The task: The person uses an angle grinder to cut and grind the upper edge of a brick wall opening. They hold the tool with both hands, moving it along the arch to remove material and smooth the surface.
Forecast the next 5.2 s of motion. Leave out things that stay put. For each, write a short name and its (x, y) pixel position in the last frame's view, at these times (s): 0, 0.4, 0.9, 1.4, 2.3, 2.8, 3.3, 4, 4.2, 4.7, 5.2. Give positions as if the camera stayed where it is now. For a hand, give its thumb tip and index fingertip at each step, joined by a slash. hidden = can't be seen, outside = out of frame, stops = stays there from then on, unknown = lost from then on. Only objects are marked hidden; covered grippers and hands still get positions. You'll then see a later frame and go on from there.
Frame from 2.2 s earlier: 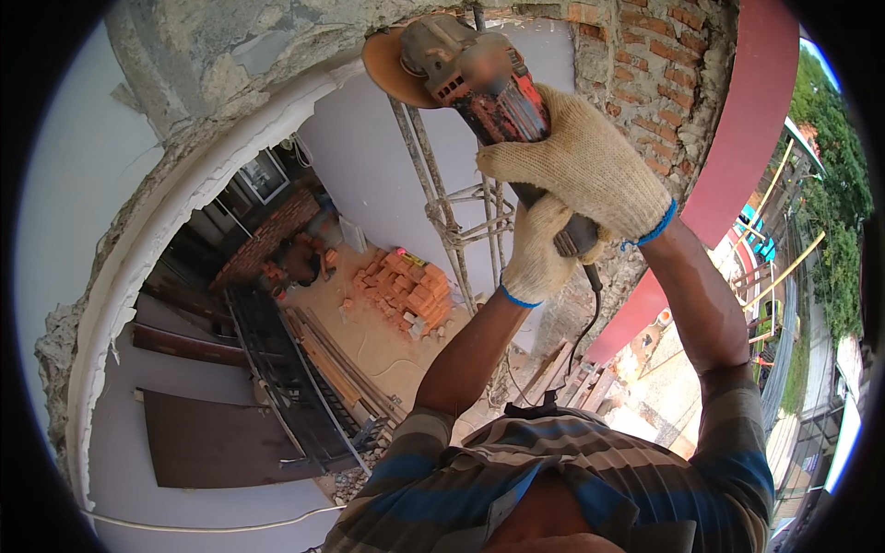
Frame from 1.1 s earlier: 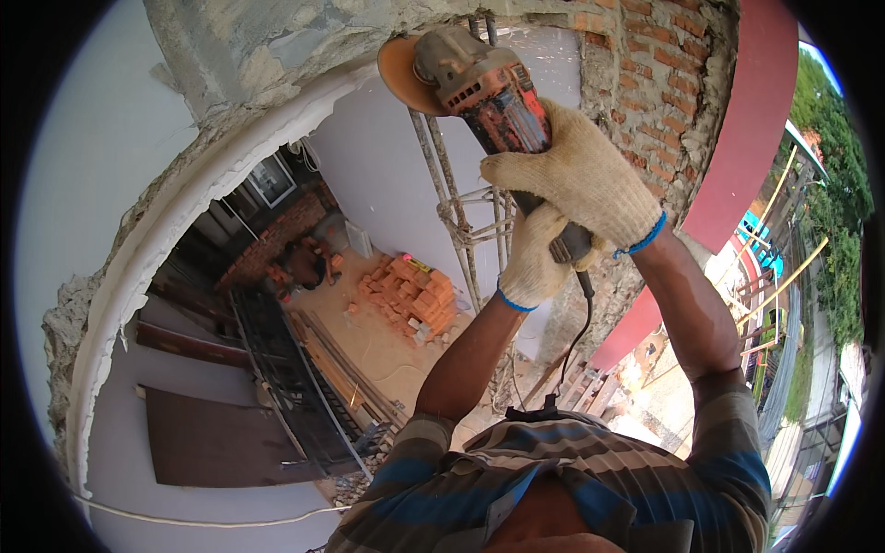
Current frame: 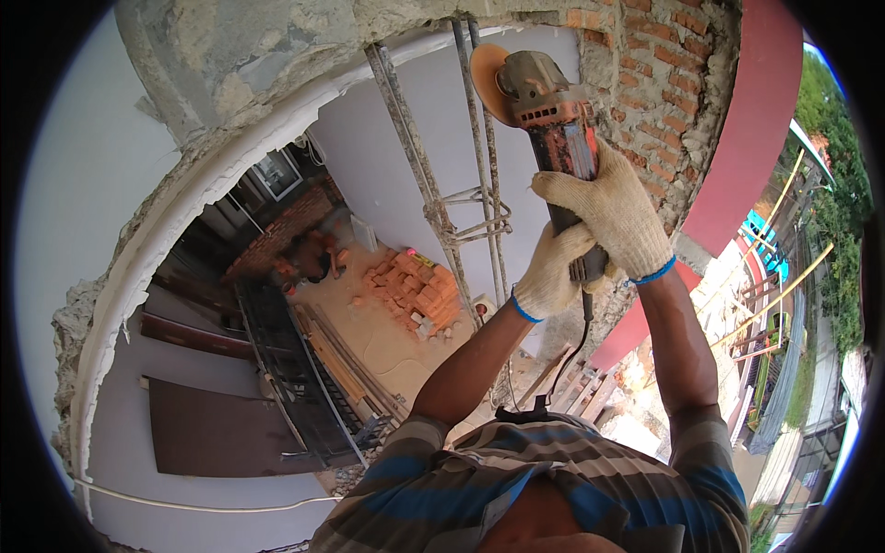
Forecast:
corded angle grinder: (561, 144) (578, 122) (574, 103) (573, 95) (570, 91) (571, 84) (572, 82) (582, 74) stops
left hand: (590, 223)/(604, 227) (608, 194)/(628, 208) (623, 180)/(634, 177) (617, 159)/(632, 167) (613, 152)/(634, 162) (615, 143)/(635, 150) (622, 142)/(640, 148) (640, 140)/(660, 147) (640, 139)/(658, 148) (638, 133)/(662, 143) (637, 129)/(664, 139)
right hand: (542, 186)/(559, 173) (561, 162)/(576, 153) (562, 140)/(573, 138) (562, 129)/(581, 132) (561, 131)/(580, 127) (567, 121)/(584, 120) (569, 119)/(587, 119) (603, 134)/(581, 112) (604, 135)/(581, 122) (609, 139)/(578, 116) (601, 125)/(586, 113)

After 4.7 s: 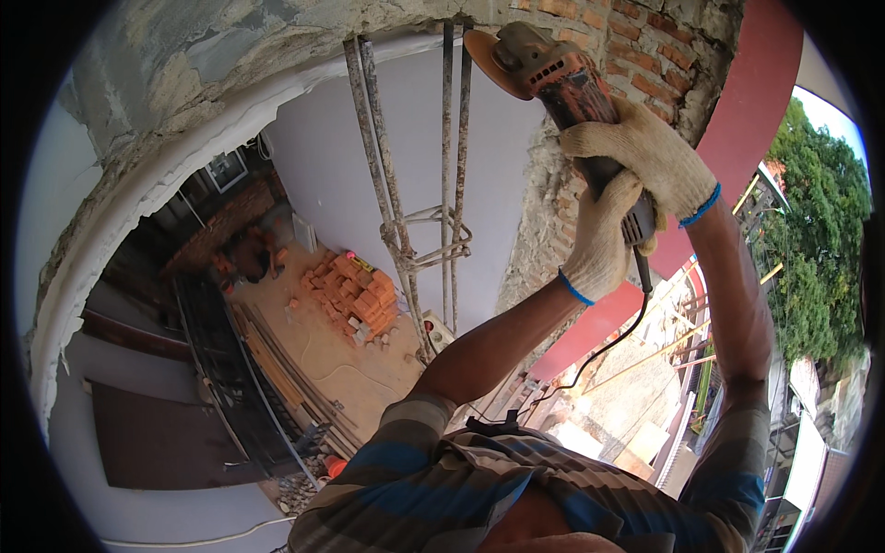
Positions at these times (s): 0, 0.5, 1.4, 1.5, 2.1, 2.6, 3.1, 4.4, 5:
right hand: (592, 173)/(565, 146) (585, 158)/(571, 143) (587, 154)/(566, 140) (586, 158)/(563, 144) (591, 160)/(565, 143) (591, 161)/(567, 142) (582, 158)/(559, 146) (576, 163)/(565, 127) (588, 173)/(553, 133)

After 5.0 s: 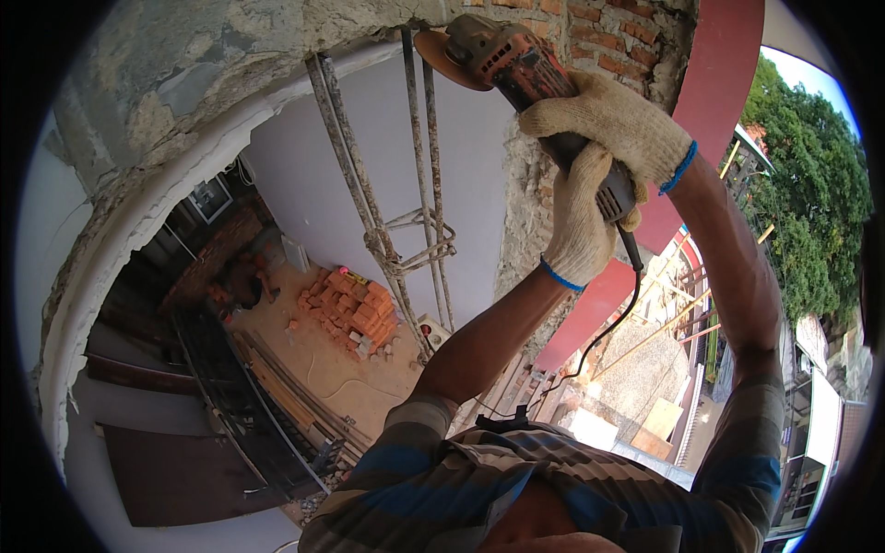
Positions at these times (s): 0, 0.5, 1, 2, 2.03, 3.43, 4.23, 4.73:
right hand: (560, 157)/(520, 122) (532, 150)/(539, 122) (553, 153)/(522, 117) (564, 153)/(526, 117) (564, 154)/(524, 120) (559, 140)/(525, 121) (566, 147)/(524, 113) (567, 146)/(526, 115)

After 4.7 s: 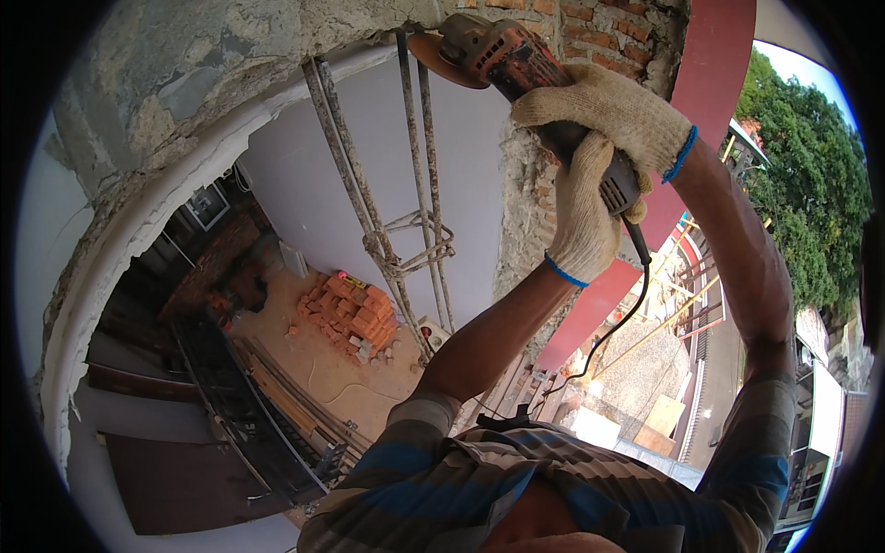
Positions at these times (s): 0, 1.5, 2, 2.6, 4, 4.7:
right hand: (563, 145)/(521, 115) (553, 140)/(522, 120) (551, 141)/(522, 121) (542, 135)/(524, 119) (549, 141)/(515, 118) (539, 138)/(513, 119)

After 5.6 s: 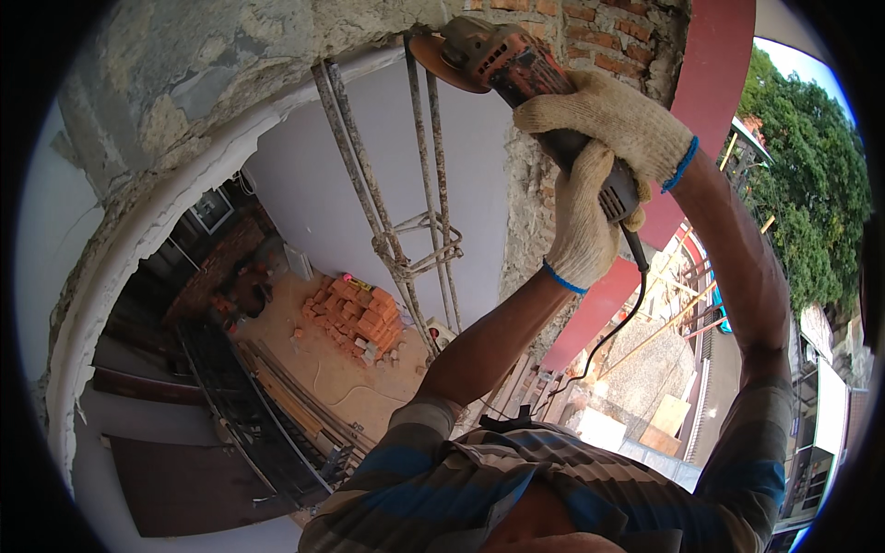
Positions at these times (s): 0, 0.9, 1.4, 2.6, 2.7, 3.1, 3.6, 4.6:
right hand: (558, 152)/(515, 111) (565, 149)/(519, 121) (529, 137)/(543, 120) (557, 137)/(527, 121) (557, 138)/(526, 121) (561, 142)/(525, 124) (562, 146)/(525, 121) (555, 150)/(516, 121)

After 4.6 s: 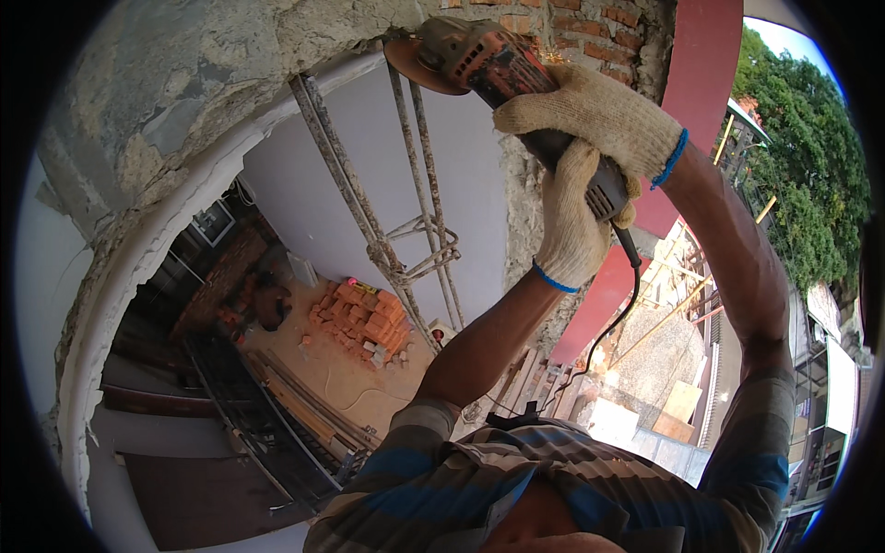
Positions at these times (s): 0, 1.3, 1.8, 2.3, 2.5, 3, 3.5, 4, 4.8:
right hand: (545, 145)/(503, 118) (510, 133)/(522, 121) (513, 136)/(505, 128) (508, 130)/(519, 121) (532, 146)/(506, 116) (525, 144)/(499, 130) (530, 135)/(496, 125) (506, 139)/(526, 125) (527, 137)/(501, 130)

